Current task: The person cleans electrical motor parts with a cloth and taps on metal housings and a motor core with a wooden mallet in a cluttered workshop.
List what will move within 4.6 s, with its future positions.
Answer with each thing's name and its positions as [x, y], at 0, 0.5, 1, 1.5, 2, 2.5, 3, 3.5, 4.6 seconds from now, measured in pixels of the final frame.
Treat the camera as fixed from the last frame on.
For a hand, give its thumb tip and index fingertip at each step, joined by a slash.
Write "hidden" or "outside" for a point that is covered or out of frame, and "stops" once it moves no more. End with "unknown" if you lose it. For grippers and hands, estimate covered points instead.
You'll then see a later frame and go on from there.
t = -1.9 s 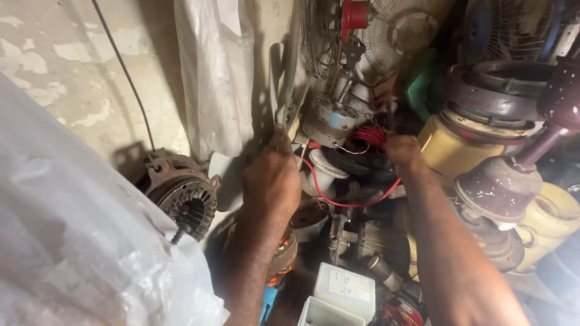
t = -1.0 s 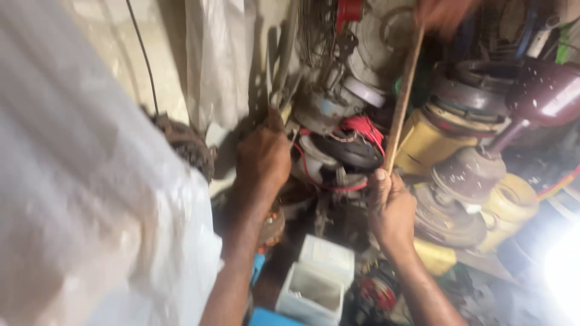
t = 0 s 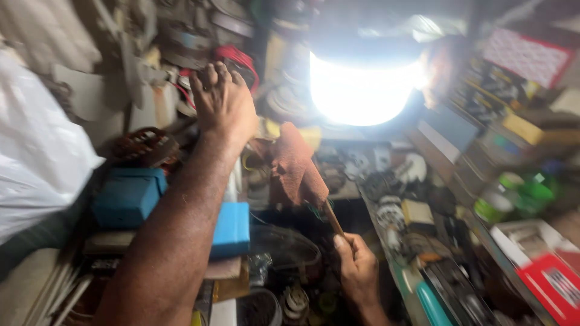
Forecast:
wooden stick with reddish cloth: [304, 177] [408, 224] [491, 171] [479, 131] [488, 165] [541, 100] [550, 73] [504, 10] outside
hanging lamp draped with copper wire: [364, 72] [364, 72] [364, 72] [364, 72] [364, 72] [293, 38] [225, 19] [221, 12] [231, 7]
left hand: [241, 104]/[229, 67] [318, 156]/[312, 142] [434, 162]/[447, 135] [447, 145]/[452, 134] [568, 84]/[552, 65] [417, 45]/[433, 23] [337, 39]/outside [334, 41]/outside [340, 14]/outside
right hand: [339, 239]/[336, 239] [433, 294]/[418, 295] [488, 237]/[474, 232] [464, 197]/[448, 201] [468, 222]/[446, 223] [487, 193]/[462, 195] [466, 150]/[447, 152] [432, 105]/[415, 114] [409, 31]/[400, 40]

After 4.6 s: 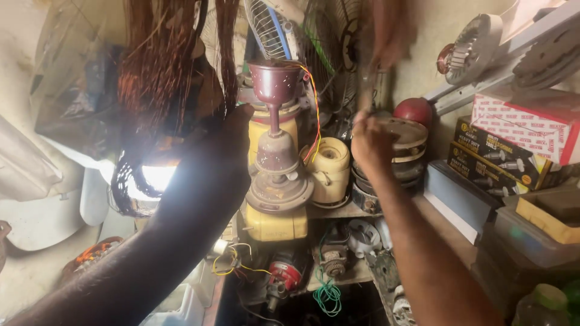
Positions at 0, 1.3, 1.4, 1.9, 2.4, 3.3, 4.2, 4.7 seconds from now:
wooden stick with reddish cloth: [381, 41] [403, 3] [397, 85] [405, 13] [304, 156] [372, 101] [448, 80] [444, 21]
hanging lamp draped with copper wire: [140, 136] [159, 128] [156, 127] [165, 113] [149, 105] [149, 105] [147, 105] [155, 104]
left hand: [230, 147]/[240, 115] [236, 109]/[242, 78] [236, 111]/[242, 80] [255, 115]/[255, 92] [222, 133]/[233, 99] [210, 143]/[222, 103] [210, 142]/[219, 105] [212, 131]/[225, 94]
right hand: [363, 113]/[356, 123] [397, 74]/[398, 83] [397, 97]/[398, 106] [393, 86]/[385, 96] [380, 220]/[387, 232] [415, 249]/[403, 257] [431, 203]/[414, 229] [443, 183]/[430, 196]

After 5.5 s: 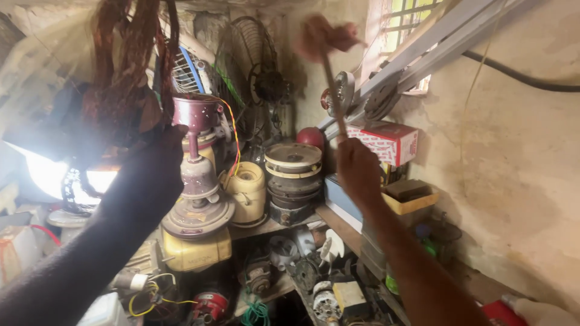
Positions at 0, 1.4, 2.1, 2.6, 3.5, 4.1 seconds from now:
wooden stick with reddish cloth: [326, 54] [329, 162] [349, 195] [340, 211] [324, 188] [315, 148]
hanging lamp draped with copper wire: [82, 140] [118, 154] [109, 147] [113, 163] [120, 153] [131, 149]
left hand: [162, 179]/[172, 151] [195, 175]/[199, 158] [207, 177]/[215, 154] [195, 158]/[212, 151] [201, 175]/[210, 148] [190, 175]/[198, 155]
right hand: [342, 142]/[341, 156] [366, 256]/[363, 262] [352, 281]/[343, 301] [340, 284]/[335, 306] [332, 227]/[329, 237] [328, 193]/[323, 206]

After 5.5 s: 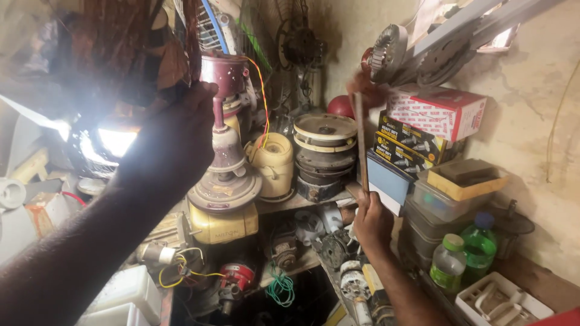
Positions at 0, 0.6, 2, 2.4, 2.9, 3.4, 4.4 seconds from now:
wooden stick with reddish cloth: [362, 104] [323, 100] [379, 53] [303, 125] [367, 103] [320, 76] [320, 192]
hanging lamp draped with copper wire: [109, 104] [113, 102] [105, 101] [103, 112] [94, 100] [108, 98] [112, 102]
left hand: [184, 143]/[193, 112] [194, 141]/[206, 101] [185, 140]/[195, 109] [192, 133]/[204, 111] [189, 127]/[204, 96] [195, 124]/[205, 98] [194, 122]/[202, 90]
right hand: [361, 195]/[363, 200] [355, 195]/[358, 195] [372, 188]/[364, 196] [335, 217]/[331, 226] [341, 214]/[328, 225] [301, 183]/[295, 193] [293, 265]/[293, 277]

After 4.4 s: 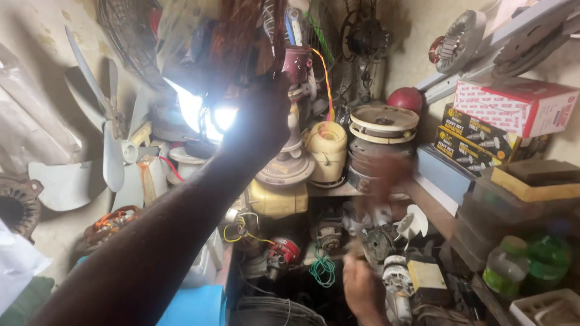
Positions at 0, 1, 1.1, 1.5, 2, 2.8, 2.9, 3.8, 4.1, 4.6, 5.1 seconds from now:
wooden stick with reddish cloth: [379, 186] [437, 195] [482, 186] [502, 204] [280, 192] [303, 141] [400, 147] [420, 202] [375, 132] [482, 217] [356, 180]
hanging lamp draped with copper wire: [217, 91] [217, 93] [208, 90] [212, 92] [203, 89] [198, 86] [201, 86] [203, 91] [198, 87] [207, 93] [214, 96]
left hand: [275, 110]/[285, 82] [277, 117]/[285, 91] [273, 116]/[281, 91] [267, 113]/[275, 88] [269, 113]/[270, 90] [262, 120]/[270, 86] [255, 118]/[269, 87] [264, 119]/[273, 92] [260, 121]/[273, 90] [264, 122]/[279, 94] [273, 127]/[281, 108]
right hand: [347, 252]/[345, 263] [366, 283]/[350, 294] [345, 278]/[334, 289] [337, 302]/[329, 300] [317, 299]/[316, 315] [326, 258]/[325, 269] [340, 271]/[331, 273] [324, 276]/[320, 283] [328, 289]/[324, 296] [377, 254]/[360, 266] [369, 261]/[369, 270]

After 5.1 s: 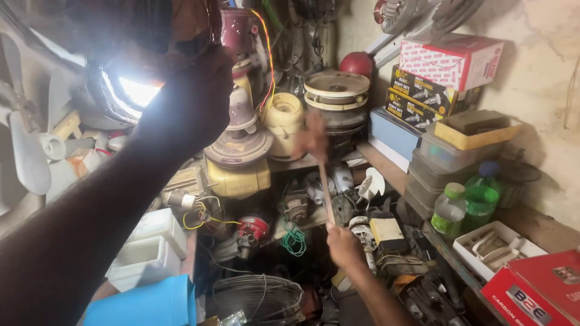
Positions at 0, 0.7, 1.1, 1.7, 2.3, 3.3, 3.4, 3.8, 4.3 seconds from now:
wooden stick with reddish cloth: [315, 147] [369, 130] [401, 172] [339, 205] [343, 177] [339, 177] [338, 177] [337, 177] [353, 175]
hanging lamp draped with copper wire: [140, 59] [173, 70] [192, 86] [207, 108] [234, 97] [265, 134] [265, 134] hidden hidden
left hand: [217, 92]/[223, 70] [247, 92]/[248, 79] [267, 106]/[276, 84] [272, 124]/[276, 104] [241, 147]/[245, 134] [285, 189]/[290, 172] [288, 193]/[293, 177] [297, 212]/[292, 194] [286, 223]/[283, 202]
right hand: [333, 223]/[334, 231] [360, 230]/[357, 238] [356, 258]/[349, 268] [343, 257]/[340, 261] [330, 208]/[332, 210] [326, 195]/[327, 192] [327, 202]/[329, 197] [339, 205]/[338, 202] [312, 201]/[310, 195]

